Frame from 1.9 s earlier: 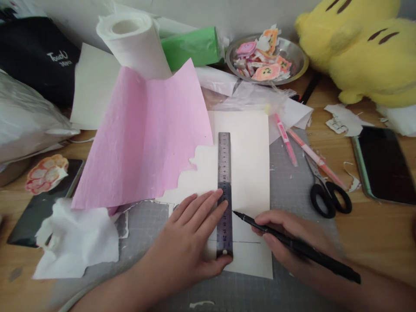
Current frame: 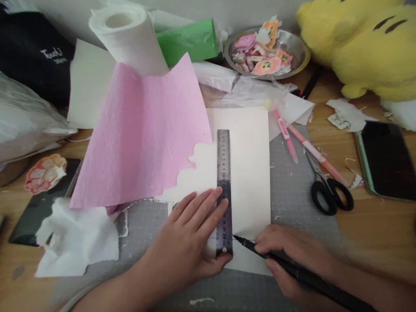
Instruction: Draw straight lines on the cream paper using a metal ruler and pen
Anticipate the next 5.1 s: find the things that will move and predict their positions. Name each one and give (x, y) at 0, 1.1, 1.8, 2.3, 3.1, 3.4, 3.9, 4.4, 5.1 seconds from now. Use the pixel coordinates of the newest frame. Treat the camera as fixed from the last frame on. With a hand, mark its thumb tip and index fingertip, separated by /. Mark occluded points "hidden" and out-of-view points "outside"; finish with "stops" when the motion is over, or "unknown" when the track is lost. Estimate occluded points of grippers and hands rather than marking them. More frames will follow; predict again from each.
metal ruler: (224, 192) (224, 191) (224, 192) (224, 192) (223, 200) (220, 199) (223, 182) (230, 181) (267, 214)
black pen: (302, 276) (295, 254) (305, 271) (311, 272) (314, 232) (315, 230) (305, 231) (301, 234) (286, 234)
cream paper sheet with cut edge: (235, 185) (235, 185) (235, 185) (235, 185) (235, 185) (232, 192) (234, 199) (234, 199) (231, 194)
black-handled scissors: (326, 187) (326, 187) (326, 187) (326, 187) (326, 187) (326, 187) (326, 187) (326, 187) (346, 206)
left hand: (228, 249)/(227, 203) (226, 248)/(228, 203) (225, 245)/(227, 202) (223, 243)/(227, 202) (234, 271)/(228, 209) (226, 274)/(234, 243) (233, 302)/(228, 267) (209, 243)/(231, 208) (208, 219)/(220, 205)
right hand: (272, 257)/(260, 257) (267, 235)/(256, 230) (272, 254)/(262, 255) (279, 253)/(270, 258) (280, 219)/(272, 218) (283, 219)/(274, 217) (278, 214)/(262, 206) (272, 221)/(261, 208) (266, 224)/(262, 221)

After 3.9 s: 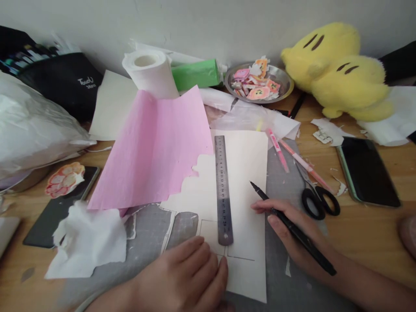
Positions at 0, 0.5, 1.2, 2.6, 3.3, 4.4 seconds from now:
metal ruler: (223, 187) (229, 186) (261, 214) (276, 230) stops
black pen: (292, 228) (290, 232) (279, 234) (281, 238) stops
black-handled scissors: (315, 193) (315, 193) (330, 209) (344, 224) stops
left hand: (231, 293)/(227, 264) (210, 244)/(230, 211) (210, 221)/(220, 208) (216, 226)/(229, 215) (215, 229)/(227, 218) (214, 232)/(228, 219)
right hand: (270, 214)/(257, 208) (266, 222)/(256, 209) (261, 226)/(258, 223) (262, 230)/(262, 225) (261, 231)/(261, 228) (264, 232)/(259, 228)

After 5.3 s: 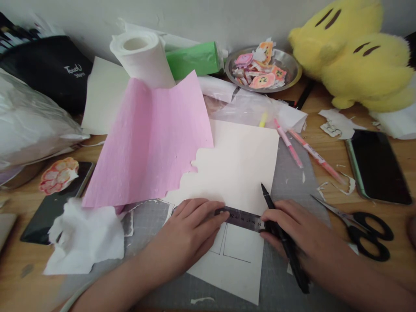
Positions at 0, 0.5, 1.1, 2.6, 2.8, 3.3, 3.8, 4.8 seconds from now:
black pen: (285, 237) (286, 240) (276, 272) (298, 275) (305, 277) (310, 276) (312, 276) (337, 276)
left hand: (215, 226)/(230, 216) (213, 227)/(228, 217) (211, 230)/(228, 217) (209, 232)/(228, 218) (209, 233)/(228, 218) (210, 232)/(228, 219) (210, 231)/(228, 218) (213, 229)/(226, 219)
right hand: (265, 231)/(260, 226) (268, 230)/(260, 225) (265, 259)/(255, 260) (277, 257)/(272, 265) (281, 253)/(279, 262) (286, 251)/(283, 261) (286, 252)/(284, 260) (303, 247)/(300, 256)

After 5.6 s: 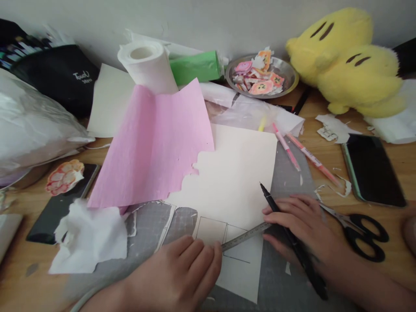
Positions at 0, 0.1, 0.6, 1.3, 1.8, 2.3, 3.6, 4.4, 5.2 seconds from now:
metal ruler: (263, 227) (262, 230) (245, 270) (241, 247) (242, 246) (243, 246) (243, 245) (235, 247) (218, 263)
black pen: (292, 241) (290, 237) (282, 234) (299, 233) (320, 242) (312, 271) (316, 250) (325, 226) (280, 243)
left hand: (214, 269)/(221, 254) (217, 270)/(222, 259) outside outside/(245, 254) outside/(244, 251) outside/(245, 253) outside/(244, 254) outside/(239, 255) (235, 304)/(225, 275)
right hand: (267, 227)/(263, 220) (269, 225)/(264, 218) (261, 235)/(259, 220) (276, 221)/(259, 207) (284, 240)/(286, 249) (280, 262)/(279, 271) (277, 236)/(282, 252) (288, 221)/(286, 230) (260, 232)/(245, 224)

